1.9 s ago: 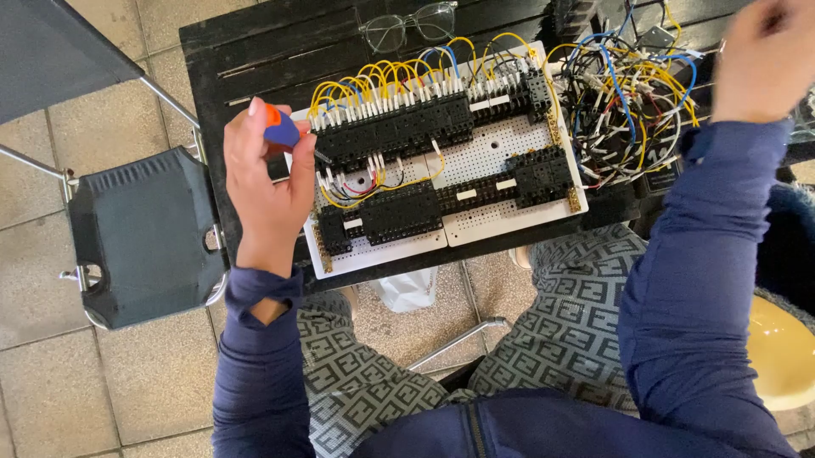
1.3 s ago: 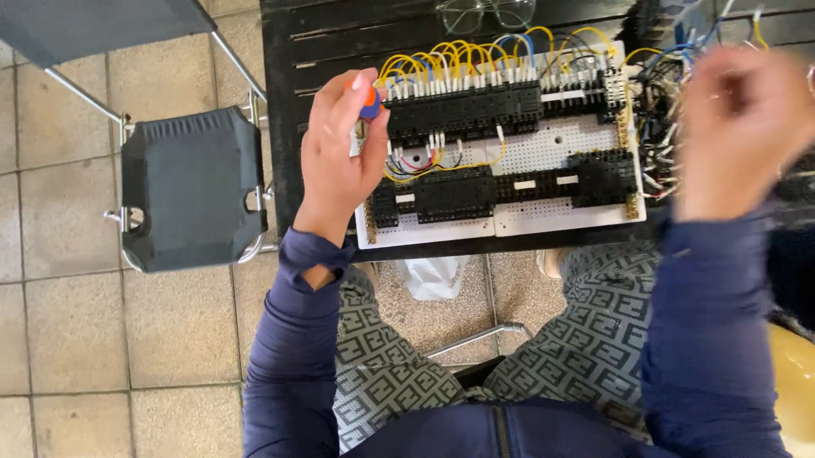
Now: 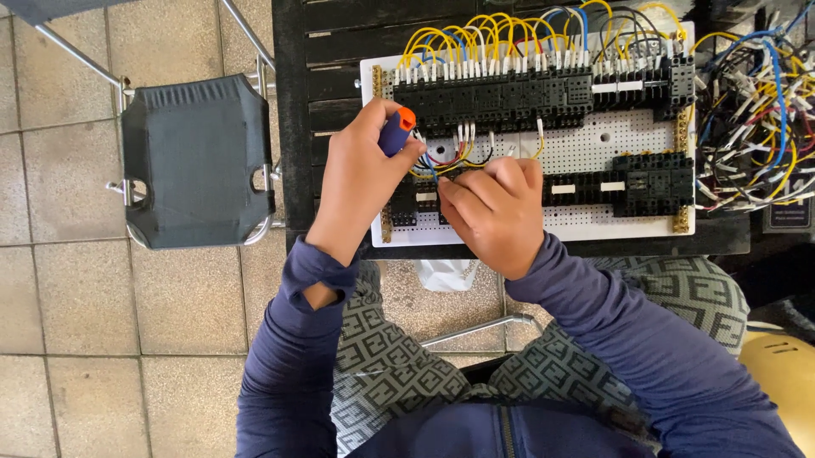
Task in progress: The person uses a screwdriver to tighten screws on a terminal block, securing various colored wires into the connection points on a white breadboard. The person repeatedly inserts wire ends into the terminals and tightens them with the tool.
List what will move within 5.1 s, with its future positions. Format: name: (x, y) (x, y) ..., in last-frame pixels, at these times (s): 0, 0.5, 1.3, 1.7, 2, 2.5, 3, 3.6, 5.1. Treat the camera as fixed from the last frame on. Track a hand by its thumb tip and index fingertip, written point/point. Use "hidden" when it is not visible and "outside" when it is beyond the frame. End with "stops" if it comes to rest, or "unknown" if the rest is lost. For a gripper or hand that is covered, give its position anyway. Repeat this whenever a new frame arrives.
blue and orange screwdriver: (396, 132) (399, 134) (397, 128) (397, 126) (389, 118) (348, 94) (377, 83) (399, 96) (395, 88)
short blue wire with white ends: (434, 172) (430, 175) (427, 176) (427, 176) (426, 173) (422, 172) (424, 171) (422, 173) (448, 197)
left hand: (417, 141)/(405, 114) (421, 143)/(409, 114) (416, 144)/(394, 108) (416, 139)/(396, 105) (421, 123)/(396, 109) (364, 106)/(291, 45) (388, 92)/(342, 37) (418, 112)/(402, 47) (402, 92)/(388, 44)
right hand: (438, 181)/(440, 186) (435, 183)/(440, 190) (431, 184)/(433, 186) (429, 181)/(432, 182) (432, 176)/(431, 177) (433, 173)/(432, 183) (433, 178)/(430, 181) (435, 177)/(431, 181) (513, 147)/(534, 157)

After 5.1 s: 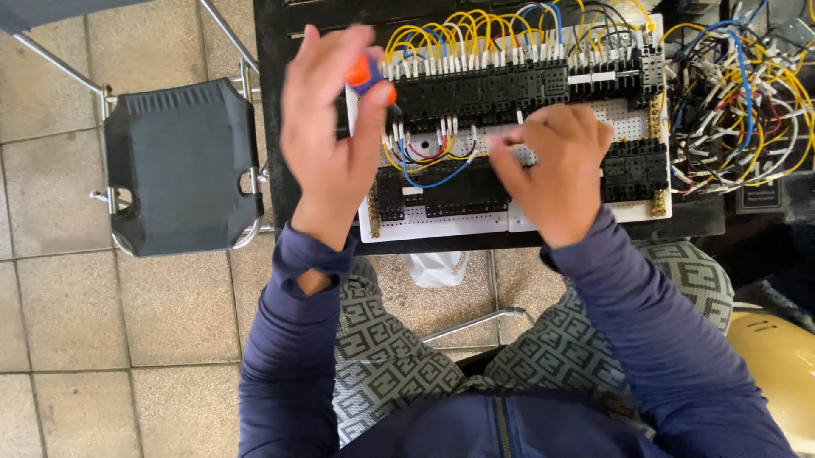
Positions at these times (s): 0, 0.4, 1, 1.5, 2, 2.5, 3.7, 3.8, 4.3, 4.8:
blue and orange screwdriver: (373, 81) (434, 101) (463, 99) (455, 85) (451, 95) (390, 93) (398, 92) stops
short blue wire with white ends: (429, 186) (438, 186) (460, 169) (444, 185) (432, 190) (414, 193) (399, 181) stops
left hand: (380, 85)/(364, 38) (440, 109)/(426, 73) (457, 111)/(480, 66) (458, 92)/(464, 50) (481, 101)/(465, 61) (416, 96)/(391, 59) (400, 91)/(406, 53) (400, 89)/(405, 50) (403, 85)/(408, 47) (407, 86)/(413, 47)
right hand: (493, 139)/(514, 148) (466, 139)/(488, 154) (493, 124)/(494, 128) (485, 138)/(464, 144) (455, 153)/(468, 176) (443, 177)/(447, 187) (442, 140)/(457, 162) (446, 146)/(461, 164) (449, 148)/(459, 166) (438, 141)/(446, 150)

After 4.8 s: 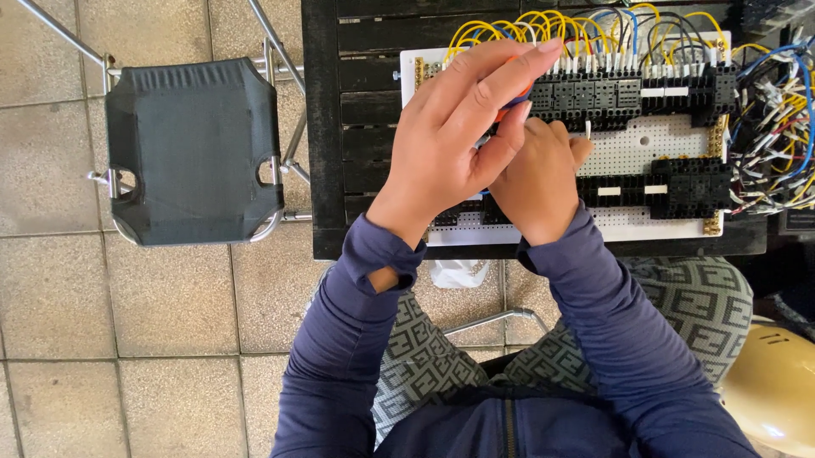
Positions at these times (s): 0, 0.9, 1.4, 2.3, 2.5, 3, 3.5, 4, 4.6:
blue and orange screwdriver: (517, 98) (510, 98) (525, 122) (528, 121) (529, 120) (531, 120) (520, 72) (517, 82) (535, 98)
left hand: (515, 93)/(545, 54) (507, 90)/(537, 50) (555, 123)/(555, 84) (552, 115)/(561, 79) (552, 113)/(561, 80) (554, 112)/(563, 82) (519, 76)/(541, 33) (522, 91)/(549, 45) (549, 106)/(550, 61)
right hand: (497, 145)/(503, 155) (509, 144)/(522, 168) (508, 152)/(523, 163) (503, 144)/(510, 153) (506, 145)/(508, 151) (513, 142)/(506, 149) (494, 149)/(500, 159) (502, 143)/(501, 149) outside

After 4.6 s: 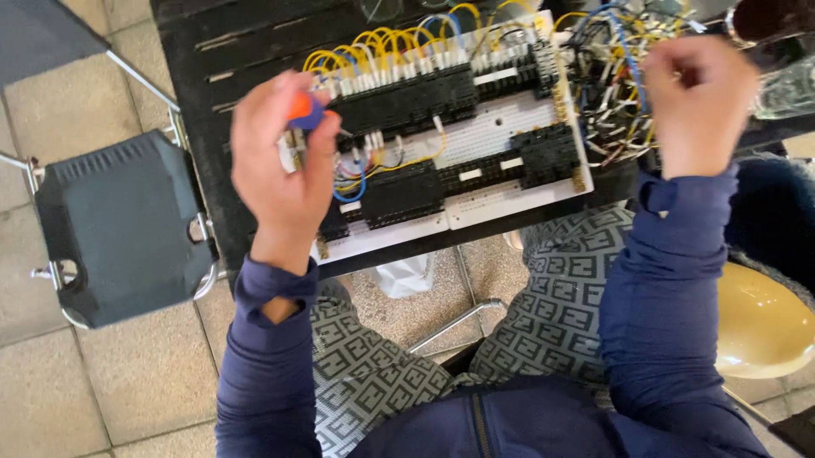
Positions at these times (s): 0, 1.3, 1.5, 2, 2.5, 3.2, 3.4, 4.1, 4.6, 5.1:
blue and orange screwdriver: (306, 114) (254, 168) (255, 169) (246, 174) (244, 169) (249, 145) (261, 137) (306, 119) (298, 116) (294, 117)
short black wire with white ends: hidden hidden hidden (665, 20) (585, 39) (372, 157) (370, 158) (380, 158) (371, 172) (363, 177)
left hand: (327, 118)/(299, 82) (231, 168)/(164, 149) (234, 168)/(166, 148) (226, 172)/(155, 156) (230, 171)/(160, 152) (254, 151)/(193, 119) (271, 140)/(221, 108) (340, 111)/(316, 85) (308, 121)/(282, 74) (310, 108)/(287, 79)
right hand: (657, 54)/(648, 55) (596, 49)/(602, 31) (603, 36)/(610, 36) (699, 13)/(697, 11) (610, 39)/(607, 30) (377, 156)/(368, 139) (370, 156)/(365, 133) (382, 153)/(373, 152) (364, 166)/(370, 172) (362, 170)/(365, 184)

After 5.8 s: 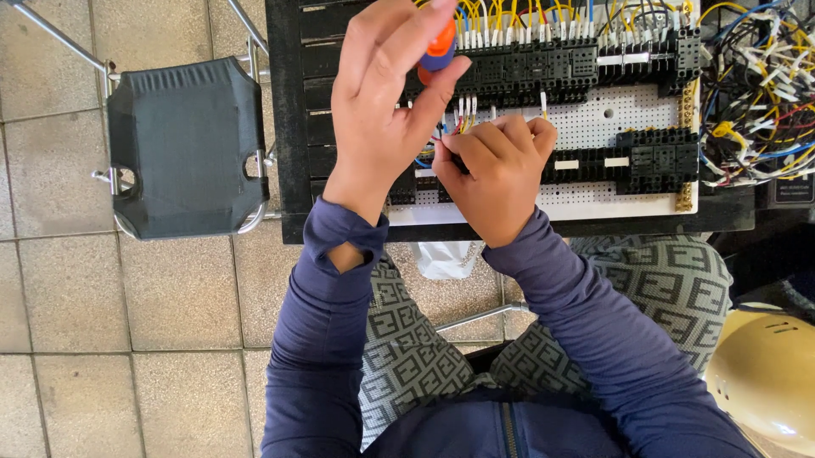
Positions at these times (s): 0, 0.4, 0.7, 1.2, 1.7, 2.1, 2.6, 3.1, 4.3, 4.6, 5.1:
blue and orange screwdriver: (436, 55) (425, 41) (427, 52) (428, 47) (431, 45) (418, 26) (419, 40) (416, 53) (437, 53) (420, 50) (472, 66)
short black wire with white ends: (444, 144) (446, 143) (442, 142) (435, 145) (446, 137) (446, 141) (445, 138) (475, 140) (475, 136) (475, 138) (483, 135)
left hand: (459, 54)/(440, 9) (429, 57)/(422, 5) (452, 50)/(433, 16) (443, 59)/(431, 11) (434, 57)/(434, 8) (423, 46)/outside (436, 46)/outside (430, 62)/(422, 12) (447, 63)/(436, 20) (441, 68)/(395, 4) (483, 82)/(476, 44)
right hand: (447, 136)/(451, 154) (448, 134)/(452, 155) (441, 131)/(449, 151) (440, 134)/(447, 156) (456, 121)/(463, 146) (463, 136)/(462, 152) (433, 145)/(443, 129) (493, 154)/(489, 132) (500, 121)/(498, 127) (502, 130)/(500, 142) (488, 120)/(508, 139)

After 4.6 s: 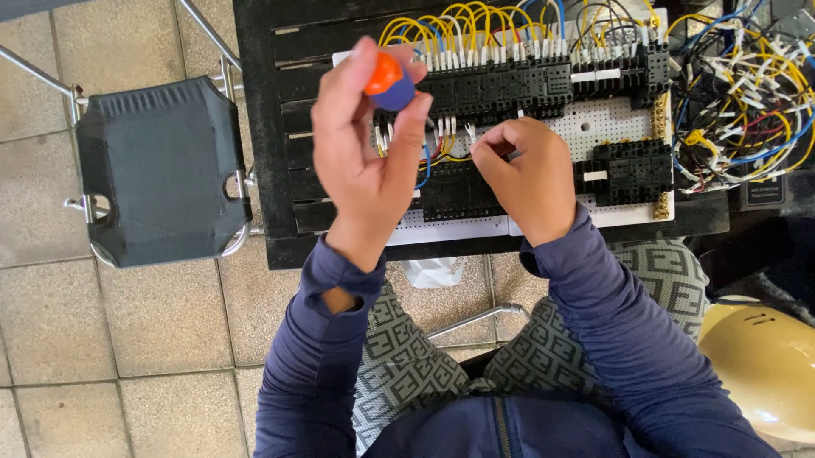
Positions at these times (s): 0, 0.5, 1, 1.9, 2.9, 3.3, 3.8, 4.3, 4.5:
blue and orange screwdriver: (396, 89) (449, 101) (458, 109) (476, 103) (475, 96) (469, 93) (470, 96) (469, 81) (487, 91)
left hand: (418, 103)/(368, 49) (461, 113)/(452, 82) (462, 118)/(471, 78) (491, 105)/(493, 66) (483, 100)/(491, 58) (493, 97)/(494, 67) (492, 98)/(496, 69) (475, 94)/(483, 59) (484, 107)/(500, 56)
right hand: (483, 149)/(482, 161) (469, 140)/(490, 157) (477, 141)/(485, 157) (479, 139)/(491, 159) (472, 133)/(487, 156) (473, 136)/(493, 157) (465, 134)/(484, 156) (462, 131)/(479, 151) (476, 131)/(477, 137)

